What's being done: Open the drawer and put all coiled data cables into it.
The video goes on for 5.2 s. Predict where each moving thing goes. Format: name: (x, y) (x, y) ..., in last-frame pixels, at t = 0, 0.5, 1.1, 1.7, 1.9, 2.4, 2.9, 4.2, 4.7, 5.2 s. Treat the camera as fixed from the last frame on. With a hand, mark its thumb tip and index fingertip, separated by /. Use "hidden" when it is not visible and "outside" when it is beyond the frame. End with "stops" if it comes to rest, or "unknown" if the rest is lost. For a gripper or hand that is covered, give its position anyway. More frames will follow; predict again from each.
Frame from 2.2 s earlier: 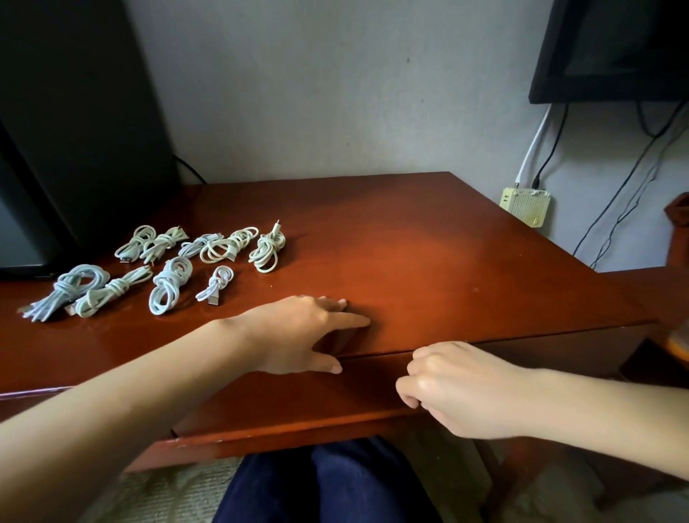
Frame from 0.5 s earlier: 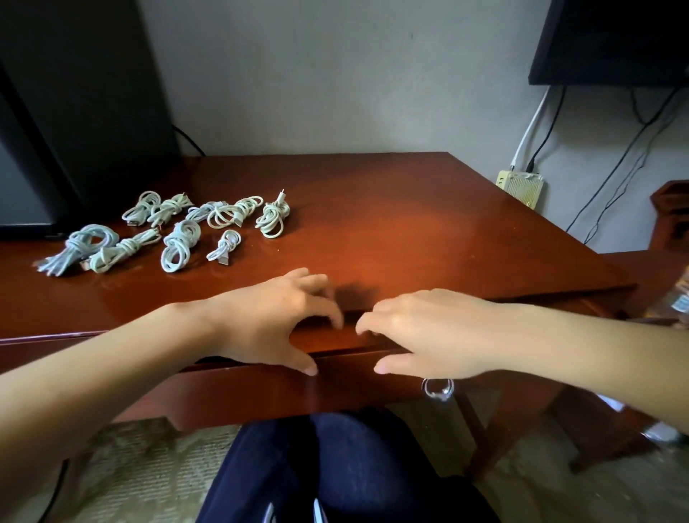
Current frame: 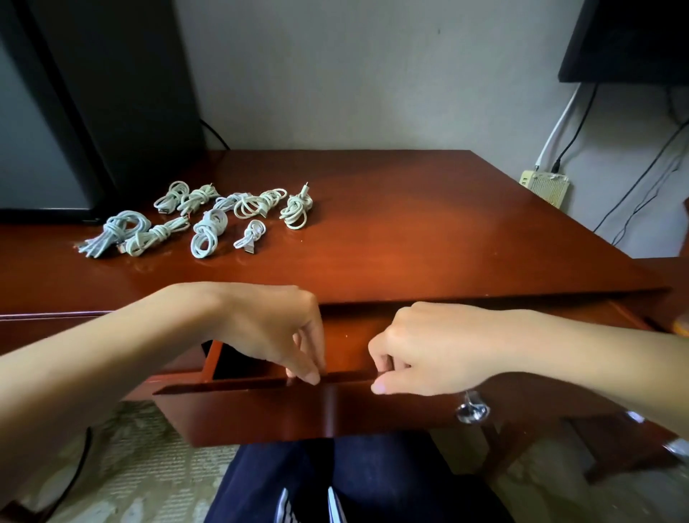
red-brown wooden drawer: (415, 388) (424, 416) stops
small thin white coiled cable: (250, 236) (250, 236) (250, 236) (248, 255) (248, 283) (270, 384) stops
thick off-white coiled cable: (297, 207) (297, 207) (289, 211) (314, 218) (317, 236) (327, 383) (324, 421) stops
white oval coiled cable: (209, 233) (209, 233) (209, 233) (209, 233) (209, 233) (209, 233) (209, 233) (214, 243) (291, 314) (363, 379)
loosely coiled cream cable: (259, 203) (259, 203) (259, 203) (259, 203) (259, 203) (259, 203) (259, 203) (262, 215) (326, 273) (415, 354)
left hand: (321, 383)/(323, 380) (307, 352)/(312, 360) (263, 218)/(255, 208) (264, 238)/(260, 238) (278, 277)/(265, 263) (291, 373)/(277, 357) (278, 328)/(264, 331) (228, 231)/(221, 219) (318, 310)/(325, 288) (378, 361)/(366, 342)
right hand: (369, 382)/(391, 378) (341, 367)/(360, 381) (269, 218)/(270, 187) (303, 229)/(299, 224) (302, 253)/(300, 246) (316, 414)/(316, 385) (265, 359)/(277, 347) (252, 218)/(253, 211) unknown

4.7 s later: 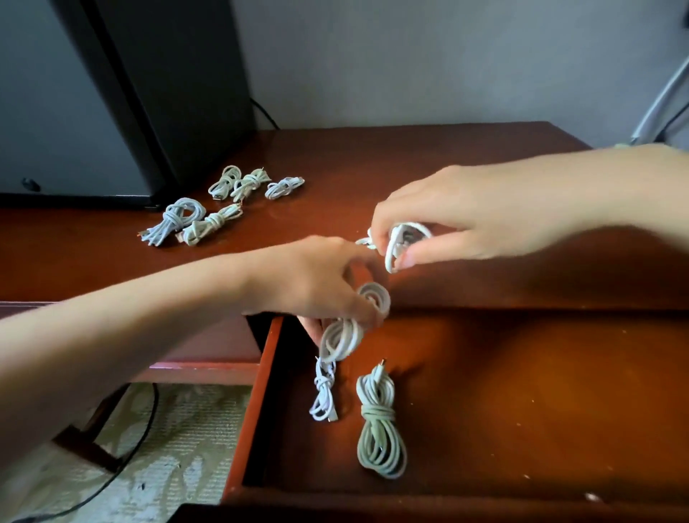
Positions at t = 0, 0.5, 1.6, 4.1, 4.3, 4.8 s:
white oval coiled cable: (353, 321) (429, 394) (429, 424) stops
loosely coiled cream cable: (387, 272) (488, 369) (487, 411) stops
long cream coiled USB cable: (211, 224) (211, 224) (223, 212) (556, 416) (570, 425) (575, 428)
slim bluish-white coiled cable: (284, 188) (284, 188) (284, 188) (630, 457) (651, 449) (651, 449)
left hand: (382, 318)/(391, 294) (444, 374)/(430, 351) (241, 228)/(233, 205) (578, 403)/(554, 393) (551, 393)/(530, 380) (370, 243)/(359, 252)

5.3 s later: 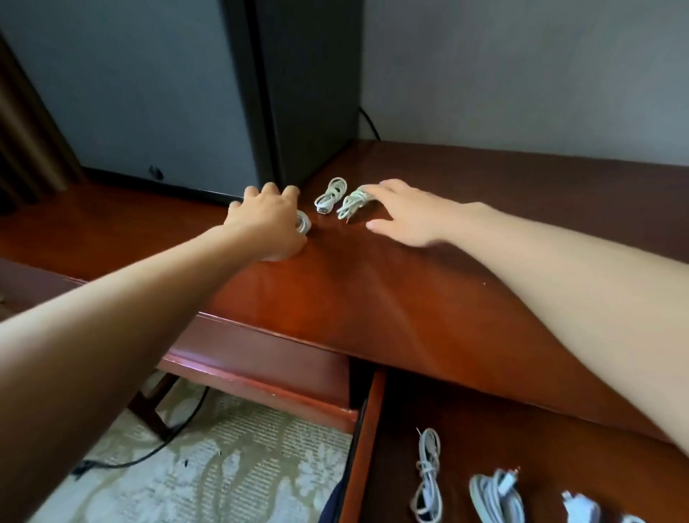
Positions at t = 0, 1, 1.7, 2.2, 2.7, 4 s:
thick bluish-white coiled cable: (298, 223) (335, 250) outside outside outside hidden
off-white knotted coiled cable: (354, 203) (397, 220) outside outside outside hidden
left hand: (306, 233)/(295, 187) (357, 247)/(355, 213) outside outside outside (345, 205)/(319, 198)
right hand: (365, 220)/(360, 181) (387, 230)/(386, 206) outside outside outside (398, 226)/(375, 201)

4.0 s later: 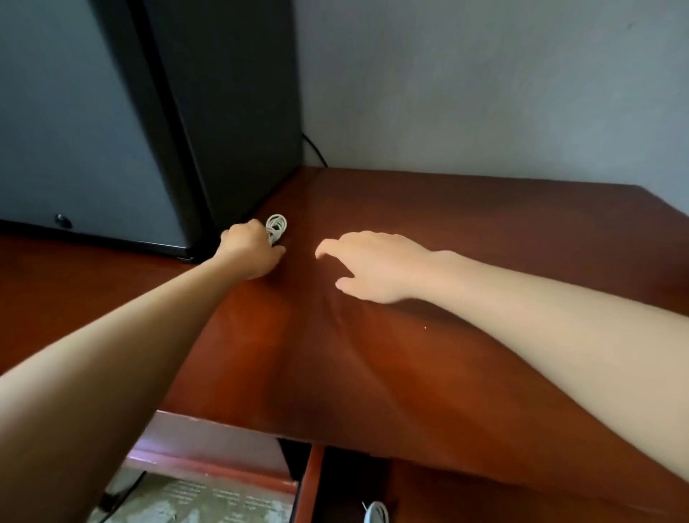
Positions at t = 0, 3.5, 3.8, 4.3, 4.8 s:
red-brown wooden drawer: (474, 501) (588, 514) (593, 508) outside outside
left hand: (283, 246)/(256, 239) outside/(585, 399) (554, 515)/(596, 400) (549, 495)/(591, 402) (574, 463)/(575, 398)
right hand: (334, 271)/(310, 245) outside/(571, 422) outside/(565, 410) outside/(568, 416) (658, 512)/(566, 418)

